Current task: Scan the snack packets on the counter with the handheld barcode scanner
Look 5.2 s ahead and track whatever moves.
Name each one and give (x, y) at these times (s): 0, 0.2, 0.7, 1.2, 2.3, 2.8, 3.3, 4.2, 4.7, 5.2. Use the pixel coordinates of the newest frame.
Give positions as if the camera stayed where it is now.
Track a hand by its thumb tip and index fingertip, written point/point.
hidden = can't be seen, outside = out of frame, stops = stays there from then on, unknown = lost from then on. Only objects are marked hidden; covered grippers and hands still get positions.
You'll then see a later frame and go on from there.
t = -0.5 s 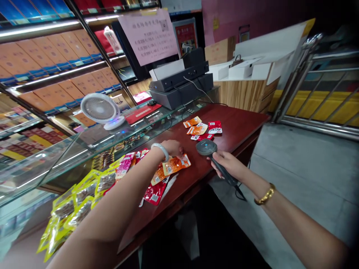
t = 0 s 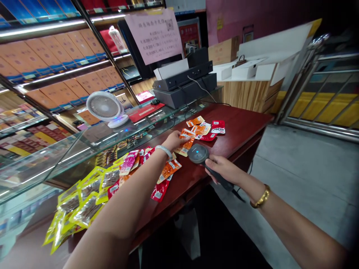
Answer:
handheld barcode scanner: (208, 164) (209, 160) (212, 158) (193, 158) (193, 160) (192, 161) (190, 164) (190, 164) (191, 163) (192, 162)
orange snack packet: (185, 143) (188, 142) (201, 129) (201, 129) (201, 129) hidden hidden hidden hidden hidden
orange snack packet: hidden hidden (166, 158) (166, 158) (178, 138) (191, 131) stops
orange snack packet: (169, 170) (169, 170) (169, 170) (169, 170) (169, 170) (165, 170) (158, 149) (166, 146) stops
small red snack packet: hidden hidden hidden hidden hidden hidden hidden (145, 153) (150, 147) (161, 150)
left hand: (192, 138)/(185, 138) (193, 134)/(187, 135) (180, 137)/(179, 137) (167, 155)/(162, 150) (176, 149)/(177, 142) (174, 169)/(173, 161) (166, 142)/(166, 140) (163, 155)/(156, 149) (173, 149)/(164, 139) (177, 154)/(176, 142)
right hand: (204, 160)/(208, 168) (206, 156)/(208, 165) (209, 154)/(210, 162) (191, 151)/(189, 161) (193, 155)/(189, 161) (191, 156)/(189, 162) (188, 162)/(188, 167) (189, 161)/(188, 167) (190, 160)/(188, 166) (193, 159)/(189, 165)

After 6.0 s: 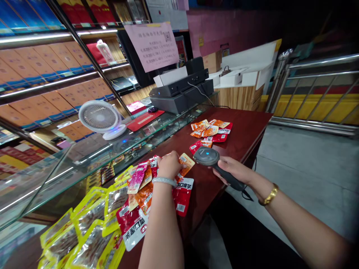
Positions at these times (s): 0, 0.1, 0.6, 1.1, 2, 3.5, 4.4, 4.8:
handheld barcode scanner: (216, 166) (216, 167) (216, 166) (216, 166) (217, 167) (223, 155) (216, 159) (212, 159)
orange snack packet: (186, 164) (187, 160) (185, 152) (210, 145) (210, 145) hidden hidden hidden
orange snack packet: hidden hidden hidden (175, 162) (193, 154) (226, 143) stops
left hand: (184, 165)/(178, 160) (186, 162)/(180, 155) (189, 153)/(183, 147) (177, 166)/(172, 157) (185, 146)/(182, 147) (186, 159)/(184, 154) (185, 145)/(183, 146) (181, 151)/(182, 148)
right hand: (218, 162)/(211, 169) (217, 163)/(212, 170) (219, 162)/(212, 170) (218, 162)/(213, 169) (219, 164)/(216, 171) (221, 148)/(216, 157) (215, 148)/(209, 160) (211, 149)/(206, 160)

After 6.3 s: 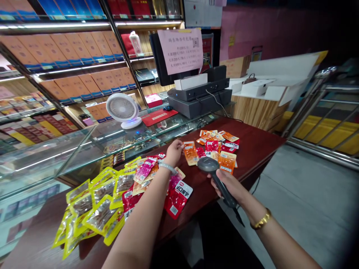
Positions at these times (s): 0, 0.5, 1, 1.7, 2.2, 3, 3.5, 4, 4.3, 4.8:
handheld barcode scanner: (217, 178) (216, 183) (222, 208) (222, 201) (223, 197) (219, 186) (218, 188) (216, 192) (218, 193) (209, 198)
orange snack packet: (191, 152) (197, 146) (197, 146) (197, 146) hidden hidden hidden hidden hidden hidden
large red and white snack packet: (178, 199) (181, 196) (186, 200) (192, 165) (200, 151) (200, 151) hidden hidden hidden hidden
pink snack packet: (176, 179) (176, 179) (176, 179) (176, 179) (176, 179) (194, 165) (205, 156) stops
orange snack packet: (172, 194) (172, 194) (172, 194) (172, 194) (172, 194) (172, 194) (172, 194) (172, 194) (172, 194) (180, 185)
left hand: (185, 145)/(184, 147) (180, 197)/(171, 191) (182, 197)/(178, 194) (189, 164)/(186, 165) (176, 179)/(172, 172) (195, 169)/(190, 160) (174, 165)/(172, 158) (177, 174)/(171, 164) (175, 171)/(170, 164) (175, 197)/(168, 189)
right hand: (216, 169)/(210, 177) (216, 178)/(212, 184) (222, 206)/(220, 214) (223, 197)/(219, 205) (223, 194)/(219, 202) (218, 181)/(214, 187) (217, 183)/(216, 191) (214, 187)/(213, 194) (217, 189)/(215, 195) (208, 195)/(207, 202)

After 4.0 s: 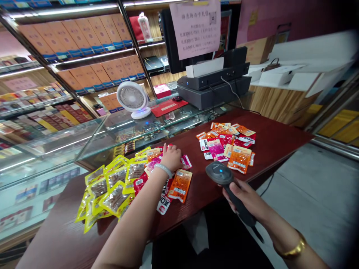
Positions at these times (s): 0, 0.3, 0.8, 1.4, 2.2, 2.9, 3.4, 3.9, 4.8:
handheld barcode scanner: (229, 188) (231, 190) (221, 193) (236, 181) (204, 190) (205, 189) (221, 181) (217, 182) (217, 177)
orange snack packet: (180, 185) (180, 185) (190, 178) (217, 145) (227, 143) (227, 143) (227, 143) (227, 143) hidden
pink snack packet: (153, 166) (153, 166) (153, 166) (153, 166) (153, 166) (168, 160) (207, 141) (213, 140) hidden
orange snack packet: hidden hidden hidden hidden hidden hidden (168, 160) (170, 166) (212, 140)
left hand: (186, 166)/(180, 156) (184, 163)/(180, 156) (184, 189)/(177, 180) (211, 157)/(207, 147) (152, 171)/(150, 171) (163, 162)/(165, 167) (196, 145)/(197, 141) (167, 160)/(161, 156) (190, 144)/(186, 136)
right hand: (228, 183)/(225, 190) (231, 185)/(227, 191) (220, 191)/(218, 197) (237, 176)/(229, 183) (200, 191)/(203, 194) (199, 192)/(200, 193) (217, 181)/(219, 185) (213, 183)/(215, 187) (211, 178)/(213, 182)

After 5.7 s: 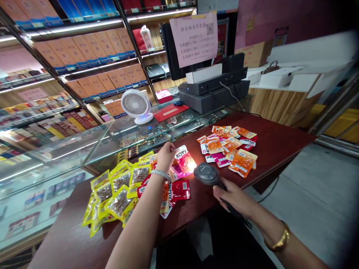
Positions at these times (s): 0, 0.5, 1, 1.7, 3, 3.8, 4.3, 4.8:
handheld barcode scanner: (217, 185) (222, 183) (218, 186) (221, 183) (219, 181) (218, 180) (219, 165) (228, 169)
red and white snack packet: (183, 160) (202, 161) stops
pink snack packet: (176, 174) (184, 170) (188, 161) (206, 133) stops
red and white snack packet: hidden hidden hidden hidden hidden (171, 152) (191, 152) hidden
left hand: (177, 151)/(174, 150) (187, 162)/(186, 155) (181, 161)/(178, 161) (196, 149)/(196, 143) (182, 150)/(179, 145) (173, 148)/(171, 149) (190, 144)/(189, 149) unknown
right hand: (213, 187)/(212, 188) (216, 183)/(218, 186) (213, 189)/(212, 188) (216, 183)/(218, 187) (214, 182)/(216, 186) (214, 180)/(214, 183) (215, 164)/(215, 169) (223, 169)/(223, 174)

